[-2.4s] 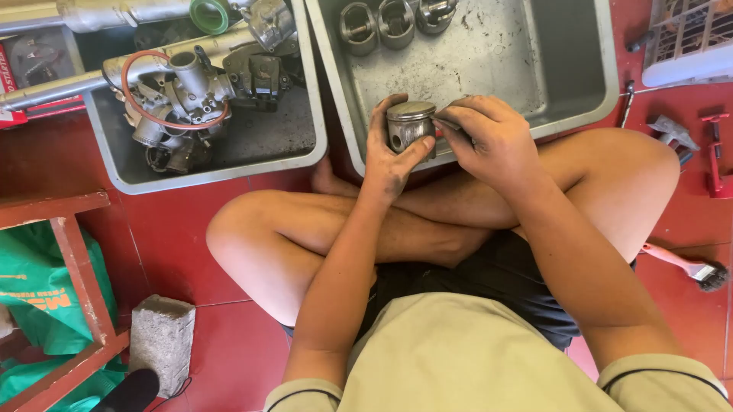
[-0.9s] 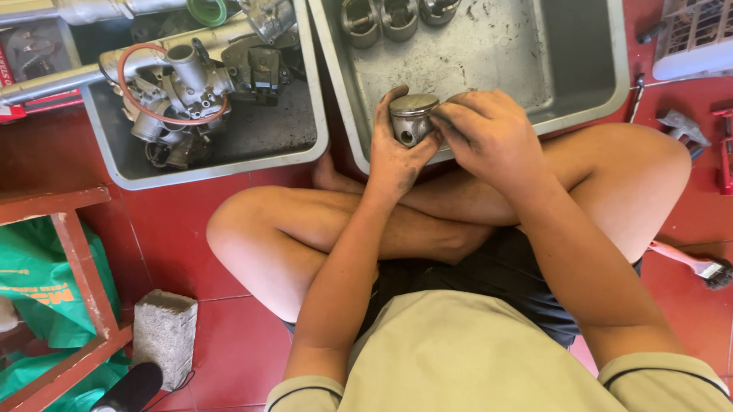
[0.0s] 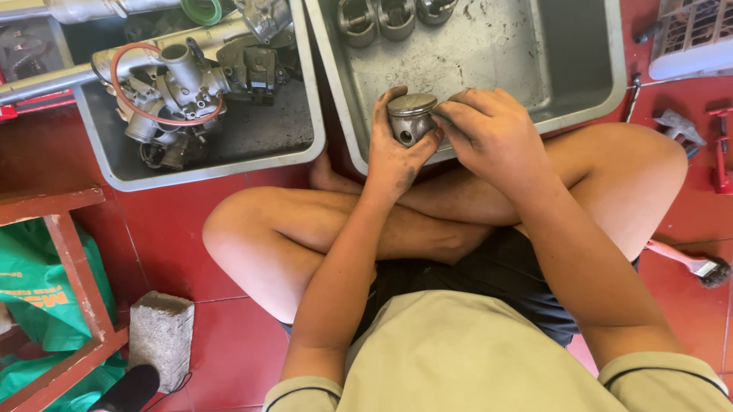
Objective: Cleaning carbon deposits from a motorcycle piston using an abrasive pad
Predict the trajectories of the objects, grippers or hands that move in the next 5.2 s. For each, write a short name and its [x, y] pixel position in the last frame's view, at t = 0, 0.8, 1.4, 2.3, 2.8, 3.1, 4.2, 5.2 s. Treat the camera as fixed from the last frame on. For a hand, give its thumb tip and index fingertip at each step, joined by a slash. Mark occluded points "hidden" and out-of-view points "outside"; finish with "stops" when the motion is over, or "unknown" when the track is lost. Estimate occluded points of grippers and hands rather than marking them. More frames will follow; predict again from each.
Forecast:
dark abrasive pad: hidden [464, 110] [451, 112] [450, 126] [447, 134] [449, 134] [446, 125] [447, 121]
left hand: [450, 137]/[409, 92] [437, 141]/[409, 82] [449, 144]/[408, 81] [446, 154]/[416, 92] [429, 168]/[412, 95] [435, 173]/[416, 102] [416, 171]/[415, 98] [444, 143]/[410, 94]
right hand: [441, 117]/[438, 112] [486, 80]/[445, 97] [453, 102]/[438, 79] [445, 104]/[443, 92] [445, 107]/[444, 117] [446, 104]/[446, 117] [446, 105]/[447, 114] [451, 101]/[453, 105]

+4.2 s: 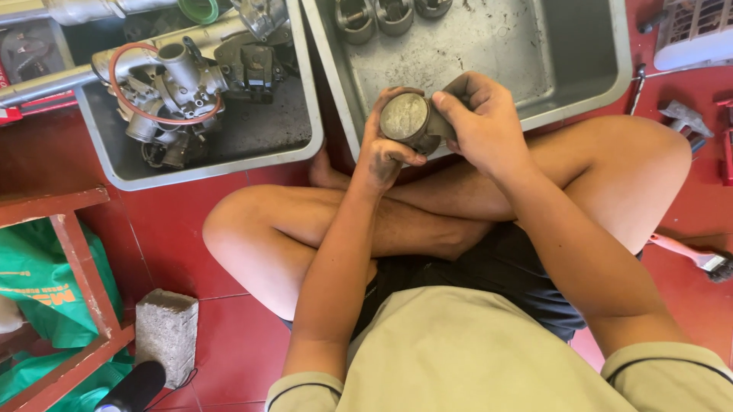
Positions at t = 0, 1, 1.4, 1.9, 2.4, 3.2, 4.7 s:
metal piston: [408, 121] [407, 109] [403, 109] [404, 107] [403, 102] [404, 109] [411, 119]
left hand: [413, 165]/[410, 91] [441, 136]/[405, 86] [442, 136]/[405, 99] [432, 133]/[394, 93] [433, 126]/[390, 90] [438, 129]/[400, 94] [407, 156]/[402, 97]
right hand: [441, 97]/[442, 107] [446, 92]/[449, 97] [440, 92]/[442, 100] [442, 94]/[445, 98] [441, 90]/[444, 93] [444, 86]/[445, 90] [445, 90]/[446, 97]

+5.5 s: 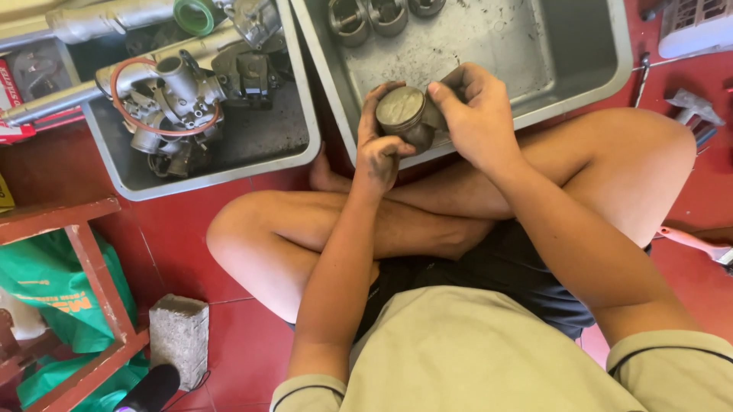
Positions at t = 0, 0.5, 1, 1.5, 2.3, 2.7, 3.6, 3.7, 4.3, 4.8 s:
dark abrasive pad: [436, 109] [435, 116] [440, 96] [437, 105] [434, 114] [432, 117] [437, 102] [427, 123] [432, 120] [437, 116]
left hand: [405, 153]/[395, 85] [432, 139]/[403, 86] [426, 143]/[402, 85] [413, 150]/[401, 95] [414, 147]/[394, 96] [427, 142]/[391, 97] [421, 144]/[398, 96] [406, 149]/[393, 96] [413, 150]/[401, 98] [419, 155]/[405, 91]
right hand: [437, 90]/[440, 97] [436, 98]/[439, 104] [438, 84]/[443, 88] [438, 86]/[441, 92] [435, 94]/[440, 98] [431, 101]/[438, 106] [439, 82]/[443, 88] [427, 105]/[434, 110] [434, 103]/[440, 110] [438, 97]/[442, 104]

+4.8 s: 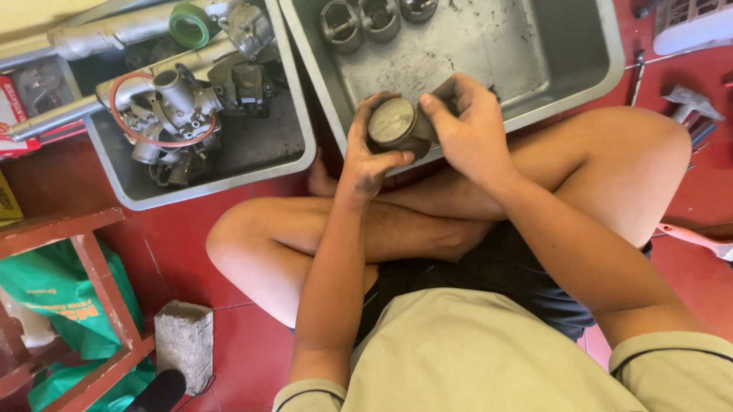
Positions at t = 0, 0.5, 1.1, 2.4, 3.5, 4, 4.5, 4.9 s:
metal piston: [396, 126] [384, 133] [385, 139] [390, 150] [395, 143] [390, 144] [389, 149] [395, 151]
dark abrasive pad: [427, 120] [408, 137] [406, 140] [420, 130] [418, 130] [415, 138] [413, 144] [422, 125]
left hand: [411, 159]/[395, 97] [351, 110]/[384, 101] [362, 114]/[388, 107] [363, 120]/[378, 115] [359, 111]/[383, 112] [355, 112]/[388, 116] [352, 118]/[390, 121] [359, 116]/[395, 121]
right hand: [428, 102]/[431, 108] [408, 115]/[409, 124] [403, 120]/[407, 126] [414, 115]/[419, 118] [412, 110]/[415, 114] [405, 122]/[410, 127] [411, 130]/[415, 132] [420, 107]/[426, 109]

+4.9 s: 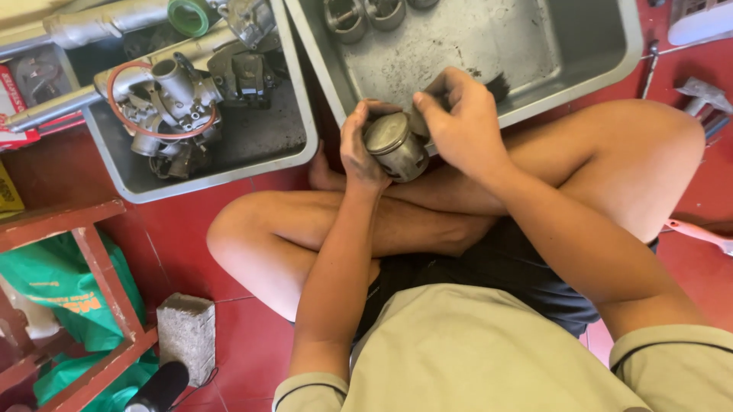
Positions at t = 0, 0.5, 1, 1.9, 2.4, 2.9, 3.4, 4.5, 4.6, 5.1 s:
metal piston: [395, 145] [393, 135] [392, 142] [391, 144] [396, 148] [407, 134] [397, 138] [398, 139] [401, 140] [395, 135]
dark abrasive pad: [423, 119] [417, 115] [416, 132] [415, 138] [424, 128] [432, 112] [416, 125] [418, 133] [421, 129] [412, 142]
left hand: [358, 109]/[396, 115] [338, 103]/[385, 88] [339, 105]/[384, 108] [342, 105]/[384, 114] [340, 105]/[386, 119] [326, 100]/[403, 97] [358, 114]/[385, 106] [371, 106]/[388, 107] [373, 109]/[388, 109] [368, 105]/[387, 106]
right hand: [421, 101]/[427, 102] [418, 97]/[424, 104] [415, 114]/[417, 121] [406, 123]/[412, 130] [413, 112]/[420, 114] [431, 93]/[435, 101] [414, 105]/[418, 111] [408, 122]/[413, 128] [414, 113]/[420, 120] [405, 124]/[419, 136]

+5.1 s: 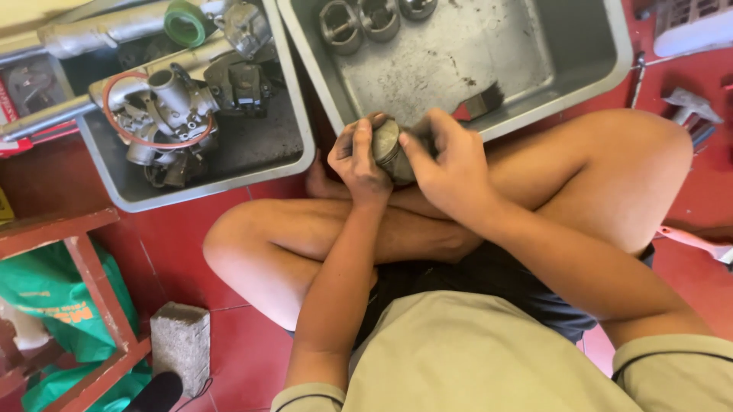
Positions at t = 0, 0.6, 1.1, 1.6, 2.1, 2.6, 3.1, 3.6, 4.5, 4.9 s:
dark abrasive pad: [409, 157] [407, 159] [435, 119] [423, 130] [417, 145] [413, 155] [411, 151] [423, 138] [443, 123] [425, 143]
left hand: [365, 121]/[384, 121] [366, 124]/[387, 125] [332, 112]/[384, 116] [361, 115]/[376, 116] [377, 120]/[385, 121] [376, 122]/[378, 119] [373, 124]/[371, 122] [381, 127]/[376, 125] [356, 126]/[375, 124] [346, 117]/[362, 121]
right hand: [402, 139]/[416, 151] [404, 140]/[410, 151] [430, 100]/[440, 110] [419, 110]/[423, 117] [415, 125]/[419, 129] [406, 138]/[409, 144] [404, 133]/[409, 139] [415, 120]/[422, 125] [440, 104]/[443, 109] [413, 114]/[418, 125]

